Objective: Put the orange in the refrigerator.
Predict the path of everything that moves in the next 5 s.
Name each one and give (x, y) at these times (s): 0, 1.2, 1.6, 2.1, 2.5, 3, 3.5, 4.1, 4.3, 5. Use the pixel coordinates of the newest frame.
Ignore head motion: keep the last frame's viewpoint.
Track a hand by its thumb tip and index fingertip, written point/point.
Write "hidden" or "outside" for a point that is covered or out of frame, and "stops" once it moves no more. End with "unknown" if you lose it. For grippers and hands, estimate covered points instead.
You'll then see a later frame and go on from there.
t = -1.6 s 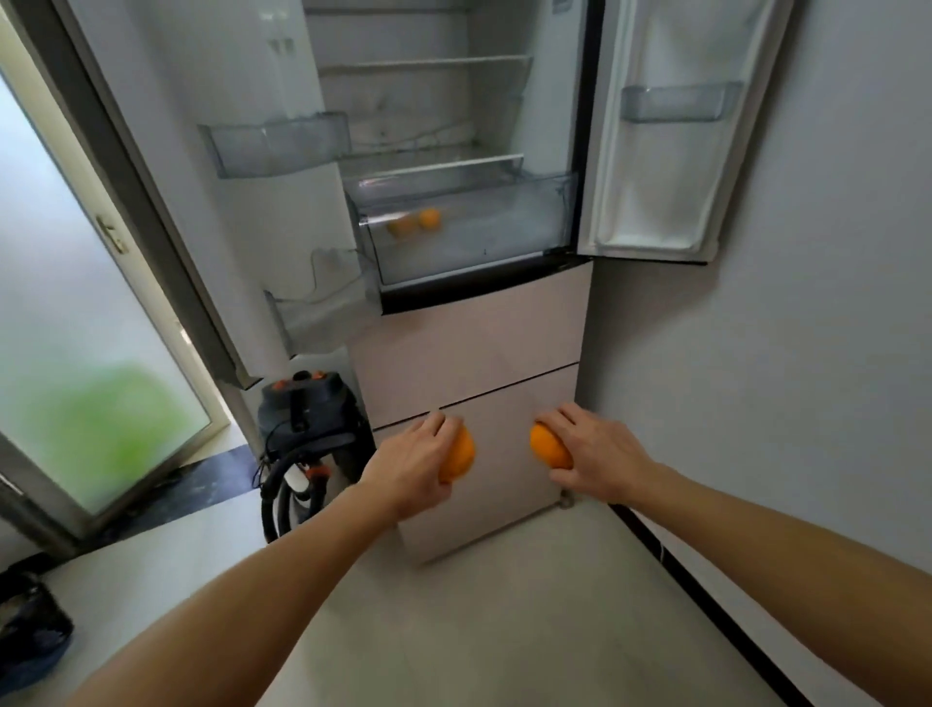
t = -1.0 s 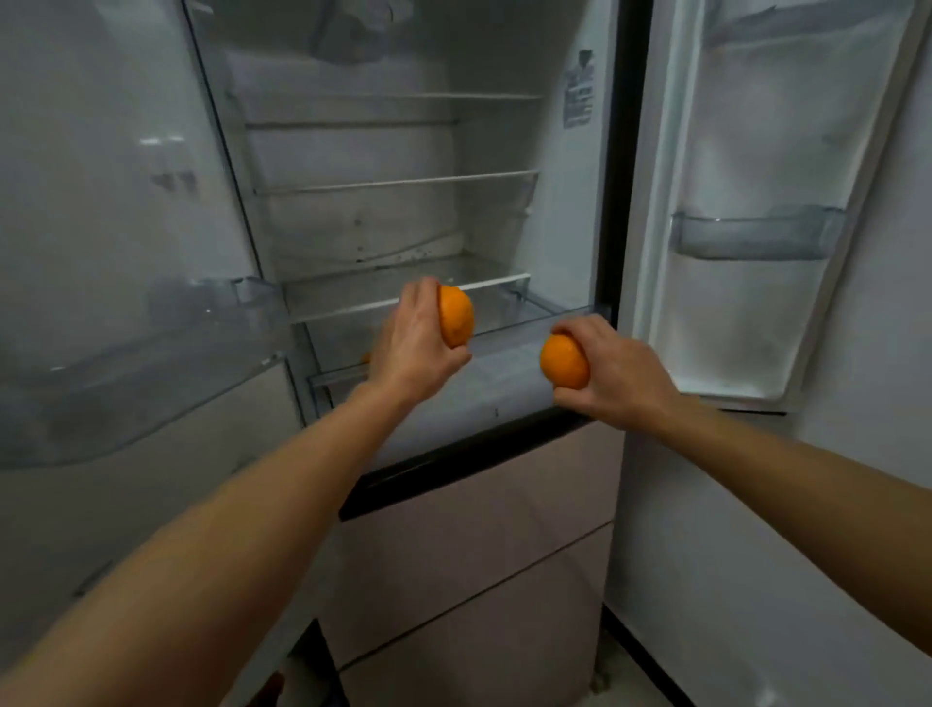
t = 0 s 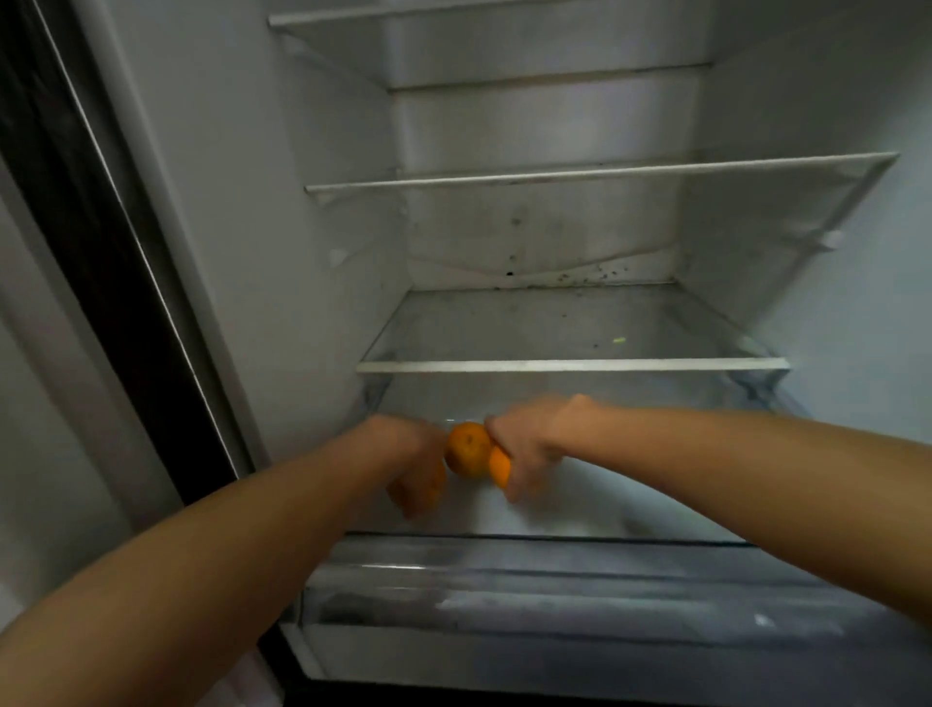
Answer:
orange: (418, 487) (411, 527) (411, 527) hidden hidden hidden hidden hidden hidden hidden
orange: (507, 466) (518, 485) stops
left hand: (419, 510)/(420, 492) (366, 534)/(361, 506) outside unknown
right hand: (509, 503)/(507, 456) (499, 453)/(487, 413) outside unknown

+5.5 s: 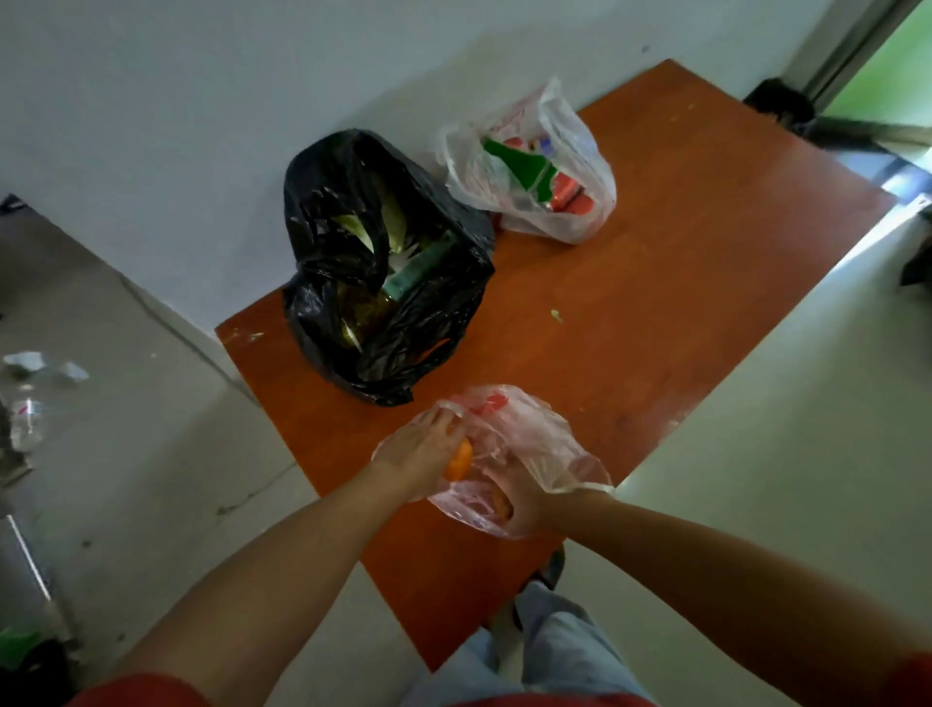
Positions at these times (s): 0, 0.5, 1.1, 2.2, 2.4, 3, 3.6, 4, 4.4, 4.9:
orange: (454, 459) (457, 463) (509, 392) outside outside outside outside outside outside outside
darker orange: (499, 503) (540, 406) (589, 423) outside outside outside outside outside outside outside
left hand: (453, 481)/(474, 410) (447, 481)/(475, 416) (521, 425)/(518, 346) outside outside outside outside outside outside outside
right hand: (493, 513)/(472, 459) (523, 430)/(526, 355) (572, 445)/(570, 378) outside outside outside outside outside outside outside

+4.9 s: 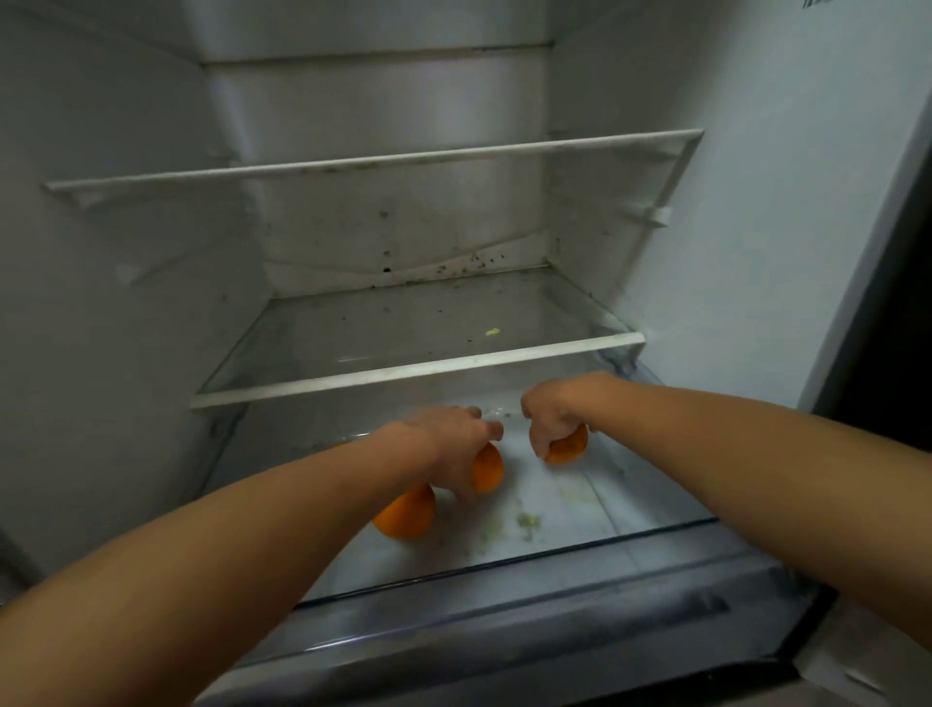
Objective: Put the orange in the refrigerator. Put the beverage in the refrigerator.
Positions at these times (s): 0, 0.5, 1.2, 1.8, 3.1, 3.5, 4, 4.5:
orange: (482, 468) (457, 410) (457, 410) (457, 410) (457, 410) (457, 410) hidden hidden
clear fridge drawer: (532, 627) (532, 627) (473, 585) (449, 465) (470, 440) (470, 440) hidden hidden
left hand: (475, 493)/(498, 432) (450, 501)/(430, 487) (427, 583)/(352, 551) (403, 408)/(365, 383) outside unknown
right hand: (540, 455)/(542, 422) (533, 470)/(589, 497) (551, 471)/(584, 472) (523, 367)/(518, 353) (441, 598)/(430, 547) outside unknown

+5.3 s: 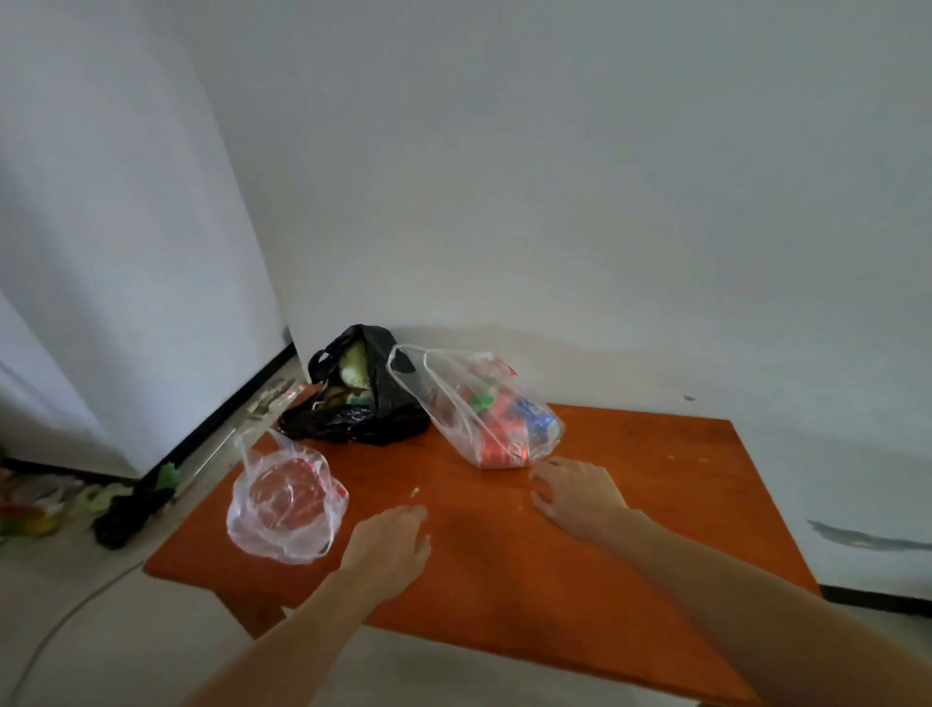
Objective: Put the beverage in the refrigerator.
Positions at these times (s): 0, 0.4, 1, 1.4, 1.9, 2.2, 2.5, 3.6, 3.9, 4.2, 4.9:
white plastic bag with red print: (484, 411) (484, 411) (469, 403) (492, 407) (479, 406) (501, 410) (503, 418) (501, 409) stops
red Coca-Cola can: hidden (494, 442) (494, 442) (494, 442) (494, 442) (494, 442) (494, 442) (502, 444) (513, 416) (510, 401) (546, 397)
green and white pouch: (481, 398) (481, 398) (481, 398) (481, 398) (481, 398) (481, 398) (481, 398) (484, 397) (483, 395) (481, 380) (483, 366)
left hand: (433, 528)/(431, 512) (408, 459)/(408, 457) (400, 414)/(404, 411) (464, 393)/(477, 385) (446, 419)/(454, 415) (461, 404)/(485, 381) (480, 413)/(505, 377) (483, 416)/(480, 393) (478, 407)/(471, 402) (477, 383)/(471, 375) (487, 349)/(479, 348)
right hand: (527, 489)/(527, 474) (477, 397)/(481, 386) (455, 384)/(455, 390) (540, 424)/(527, 425) (481, 404)/(486, 410) (517, 434)/(513, 390) (533, 450)/(551, 413) (497, 453)/(504, 434) (497, 425)/(520, 405) (494, 409)/(518, 387) (529, 394)/(569, 377)

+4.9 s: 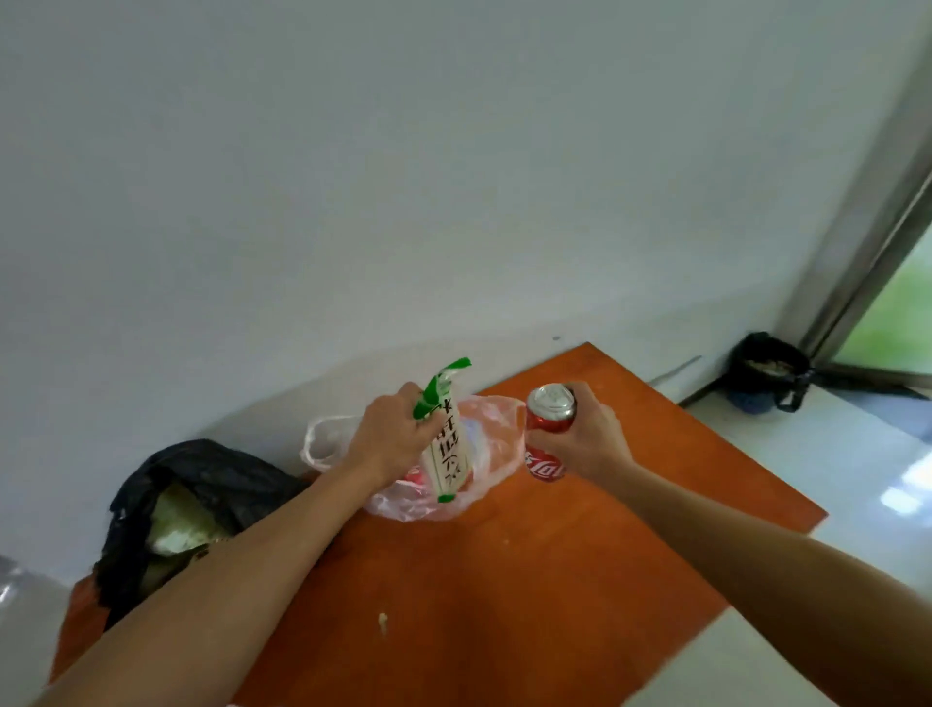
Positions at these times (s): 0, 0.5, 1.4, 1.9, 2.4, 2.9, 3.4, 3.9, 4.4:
red Coca-Cola can: (549, 431) outside hidden hidden outside outside outside stops
green and white pouch: (444, 433) outside outside outside outside outside outside hidden hidden
left hand: (441, 409)/(426, 413) outside outside outside outside outside outside unknown
right hand: (526, 437)/(551, 392) outside unknown

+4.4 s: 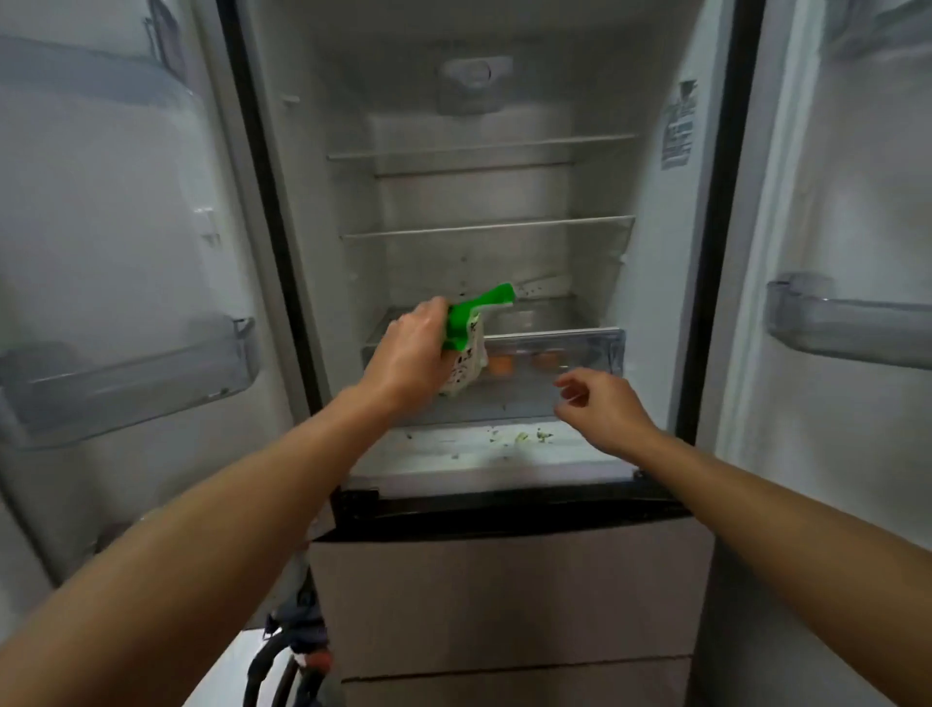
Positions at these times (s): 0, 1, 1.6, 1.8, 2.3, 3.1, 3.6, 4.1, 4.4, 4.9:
green and white pouch: (469, 338) (415, 326) (410, 317) (406, 320) (409, 307) (396, 318) (396, 318) hidden hidden hidden
left hand: (446, 343)/(447, 319) (392, 338)/(405, 314) (419, 326)/(409, 318) (409, 332)/(405, 308) (403, 323)/(406, 300) (399, 439)/(393, 440) outside unknown
right hand: (555, 409)/(554, 386) (454, 325)/(461, 320) (456, 326)/(465, 329) (456, 326)/(465, 330) (456, 324)/(463, 328) (445, 397)/(444, 391) outside unknown

